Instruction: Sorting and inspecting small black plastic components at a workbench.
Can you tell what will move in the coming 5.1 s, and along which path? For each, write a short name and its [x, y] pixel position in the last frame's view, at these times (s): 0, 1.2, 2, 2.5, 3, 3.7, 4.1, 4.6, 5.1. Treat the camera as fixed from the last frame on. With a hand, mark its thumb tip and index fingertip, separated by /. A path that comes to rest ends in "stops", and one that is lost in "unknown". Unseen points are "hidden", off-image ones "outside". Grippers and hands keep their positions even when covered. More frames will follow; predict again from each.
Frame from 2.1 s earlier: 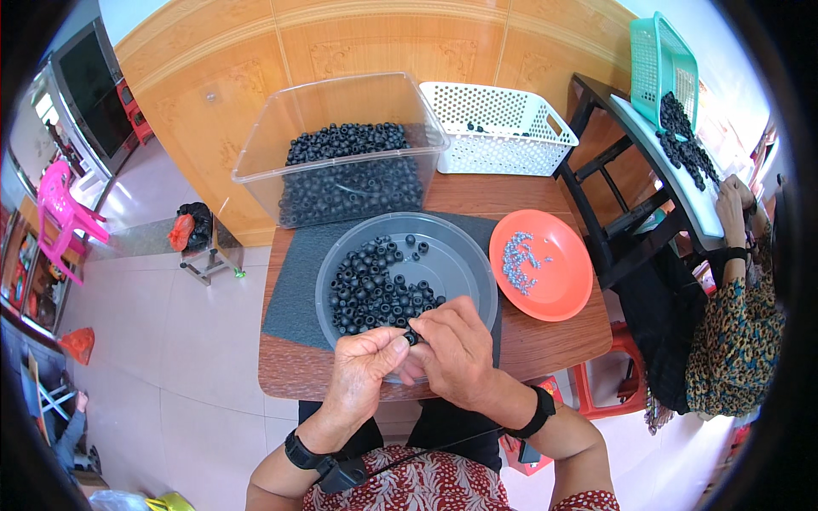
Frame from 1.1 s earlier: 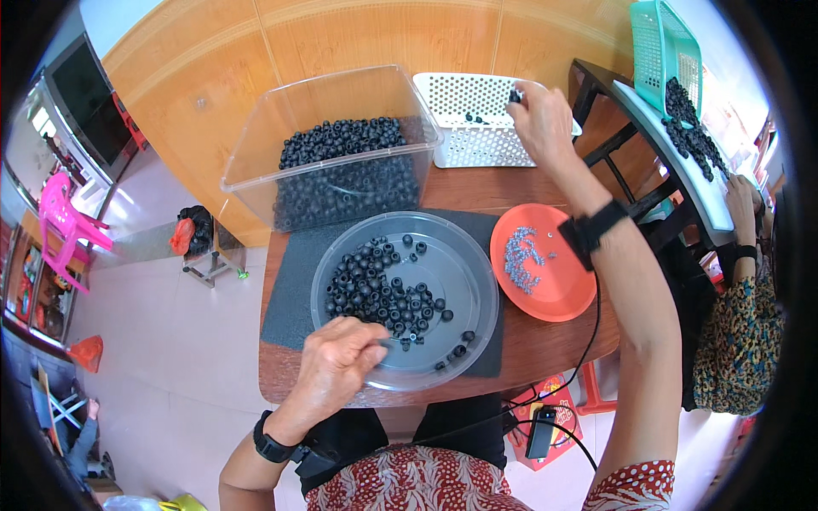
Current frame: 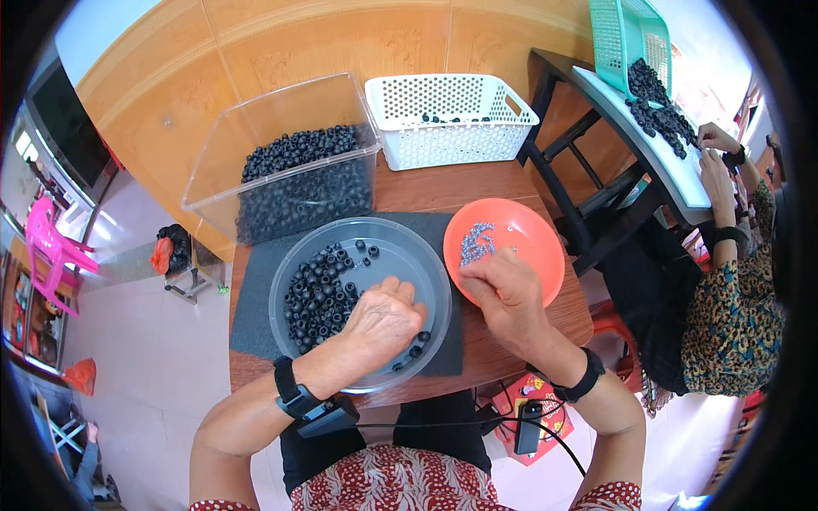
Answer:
black plastic wheel: hidden [328, 333] [328, 336] [342, 340] [349, 347] [312, 329] [316, 335] [335, 336] [334, 337]
left hand: [404, 323]/[409, 314] [326, 334]/[330, 326] [327, 341]/[332, 329] [341, 343]/[345, 331] [352, 351]/[355, 339] [306, 330]/[317, 323] [313, 337]/[321, 330] [334, 339]/[339, 328] [333, 339]/[335, 328]
right hand: [470, 282]/[470, 275] [411, 298]/[407, 287] [377, 270]/[373, 267] [362, 341]/[363, 330] [367, 351]/[357, 341] [382, 335]/[368, 326] [370, 361]/[368, 353] [362, 347]/[358, 338] [361, 351]/[351, 341]

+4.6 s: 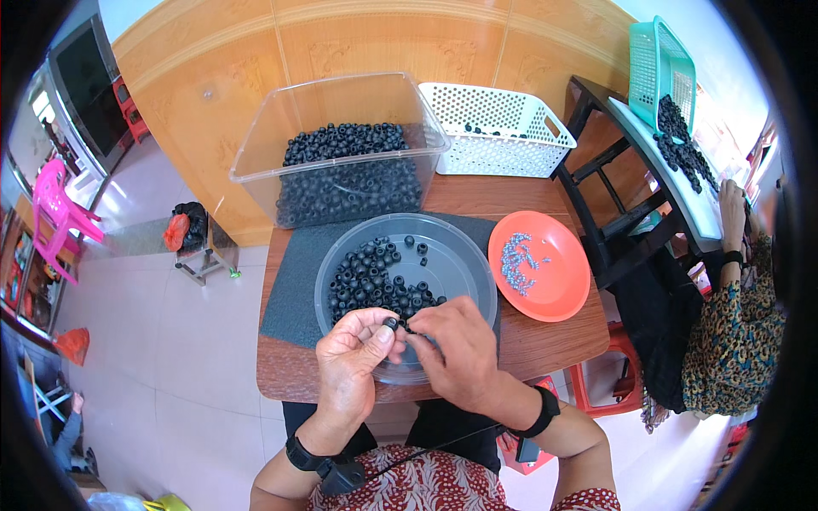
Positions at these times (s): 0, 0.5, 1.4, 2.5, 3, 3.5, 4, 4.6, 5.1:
black plastic wheel: [390, 324] [385, 326] [409, 339] hidden [432, 352] [442, 382] [425, 371] [526, 111] hidden
left hand: [390, 327]/[392, 317] [385, 328]/[386, 318] [410, 345]/[408, 330] [415, 345]/[420, 341] [422, 350]/[423, 346] [432, 386]/[443, 392] [421, 371]/[431, 368] [386, 326]/[389, 319] [408, 349]/[414, 333]
right hand: [417, 337]/[418, 327] [413, 341]/[407, 330] [427, 341]/[423, 327] [432, 349]/[432, 339] [425, 374]/[438, 338] [436, 392]/[453, 370] [428, 386]/[436, 363] [525, 122]/[529, 108] [476, 281]/[472, 273]

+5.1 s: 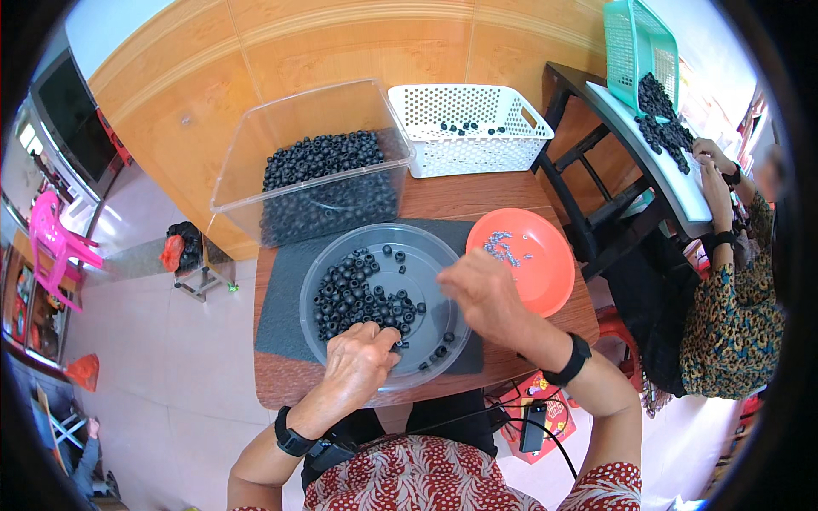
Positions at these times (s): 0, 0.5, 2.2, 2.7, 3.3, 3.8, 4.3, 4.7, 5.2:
black plastic wheel: hidden hidden [375, 330] [358, 337] [377, 342] [384, 343] [369, 334] [356, 334] [365, 336]
left hand: [392, 355]/[396, 341] [427, 315]/[420, 306] [377, 331]/[380, 323] [359, 334]/[360, 331] [377, 345]/[377, 332] [385, 350]/[387, 338] [367, 336]/[371, 330] [355, 335]/[359, 329] [364, 335]/[366, 331]
right hand: [452, 287]/[446, 280] [471, 301]/[472, 293] [399, 345]/[391, 332] [409, 346]/[402, 344] [405, 336]/[411, 331] [400, 348]/[401, 341] [428, 325]/[420, 314] [430, 299]/[426, 294] [418, 317]/[409, 309]

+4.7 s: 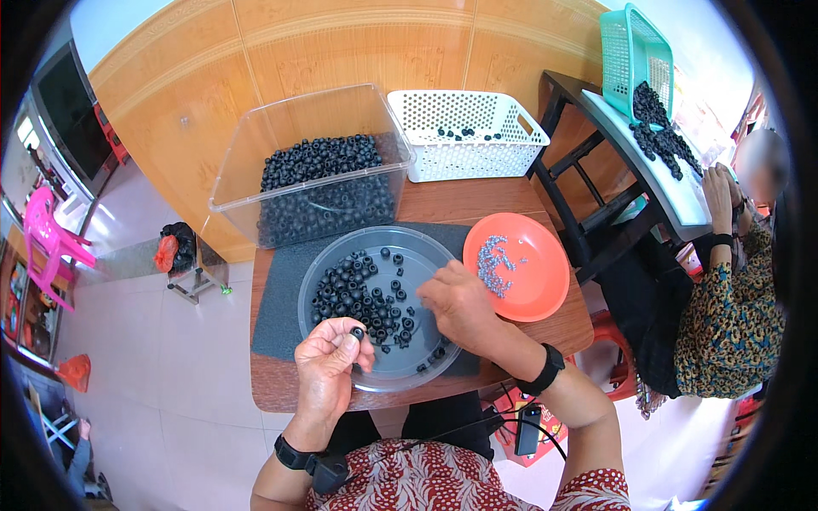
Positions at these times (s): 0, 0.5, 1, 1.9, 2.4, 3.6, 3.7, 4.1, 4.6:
black plastic wheel: [357, 333] [366, 335] [386, 340] [390, 338] [387, 337] [400, 342] [418, 294] [469, 139] hidden
left hand: [355, 334]/[359, 328] [365, 334]/[367, 331] [385, 340]/[387, 332] [392, 341]/[392, 333] [384, 336]/[387, 330] [393, 346]/[402, 347] [391, 338]/[398, 332] [423, 368]/[449, 340] [415, 359]/[429, 346]
right hand: [429, 301]/[425, 295] [417, 318]/[408, 311] [398, 325]/[395, 316] [403, 335]/[400, 325] [399, 348]/[395, 326] [400, 349]/[400, 336] [410, 329]/[415, 307] [469, 146]/[469, 137] [509, 169]/[507, 161]

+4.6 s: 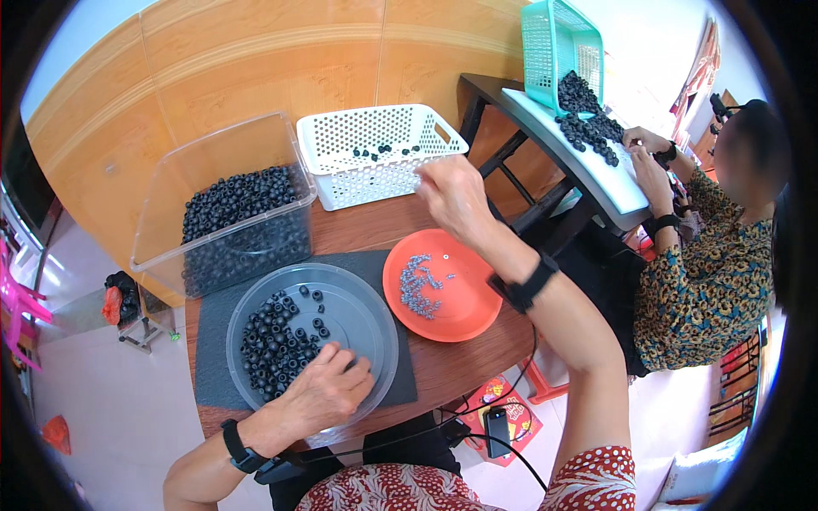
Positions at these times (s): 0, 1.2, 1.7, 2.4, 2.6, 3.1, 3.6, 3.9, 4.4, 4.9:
small metal pin: hidden hidden hidden hidden [331, 377] [331, 375] [335, 382] [349, 371] [384, 343] [385, 343]
left hand: [353, 393]/[364, 379] [326, 395]/[331, 377] [362, 385]/[353, 361] [329, 386]/[319, 359] [333, 386]/[323, 362] [329, 382]/[329, 383] [324, 377]/[332, 393] [329, 385]/[328, 397] [350, 365]/[348, 354] [357, 348]/[357, 340]
right hand: [424, 186]/[421, 177] [454, 303]/[451, 292] [359, 374]/[355, 364] [339, 384]/[331, 372] [338, 384]/[336, 372] [336, 382]/[335, 372] [342, 387]/[339, 374] [356, 379]/[352, 365] [388, 350]/[387, 337] [391, 347]/[390, 336]

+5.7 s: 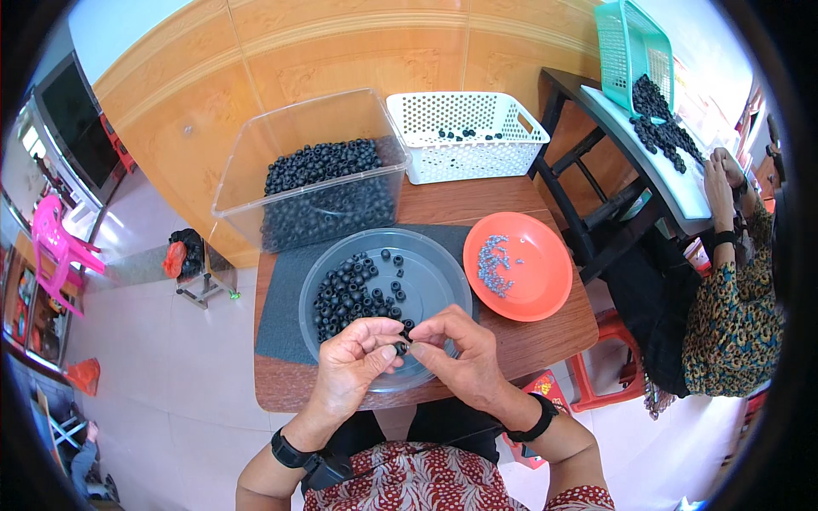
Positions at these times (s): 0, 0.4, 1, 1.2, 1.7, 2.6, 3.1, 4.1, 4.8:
black plastic wheel: [400, 349] [397, 350] [377, 309] [365, 301] [354, 331] [380, 344] [395, 349] [394, 340] [398, 342]
left hand: [393, 348]/[397, 326] [394, 353]/[394, 330] [377, 306]/[386, 294] [360, 297]/[377, 289] [350, 329]/[358, 328] [375, 342]/[383, 337] [389, 348]/[396, 343] [389, 340]/[394, 335] [394, 342]/[396, 340]
right hand: [415, 350]/[417, 335] [409, 354]/[409, 342] [397, 317]/[388, 304] [387, 314]/[376, 296] [419, 345]/[419, 338] [409, 344]/[404, 329] [415, 338]/[409, 332] [408, 345]/[406, 329] [402, 348]/[404, 334]

